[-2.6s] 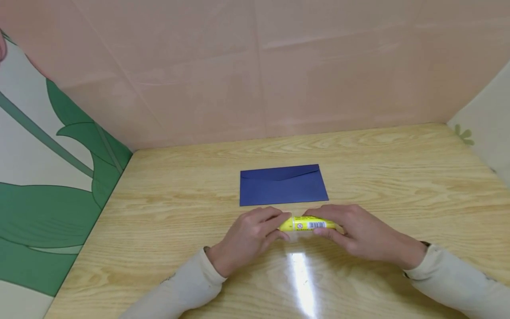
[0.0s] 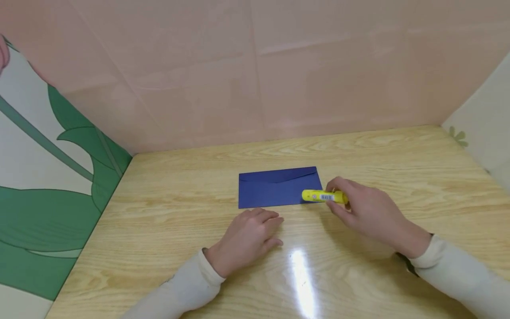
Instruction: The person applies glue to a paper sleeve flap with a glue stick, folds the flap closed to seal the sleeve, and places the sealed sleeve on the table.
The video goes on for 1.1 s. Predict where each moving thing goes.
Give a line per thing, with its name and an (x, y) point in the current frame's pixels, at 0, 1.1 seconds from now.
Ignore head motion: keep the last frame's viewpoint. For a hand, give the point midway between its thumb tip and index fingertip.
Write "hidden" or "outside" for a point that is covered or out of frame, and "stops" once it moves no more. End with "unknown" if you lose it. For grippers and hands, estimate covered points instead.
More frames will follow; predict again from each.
yellow glue stick: (325, 196) (333, 185)
left hand: (293, 231) (290, 246)

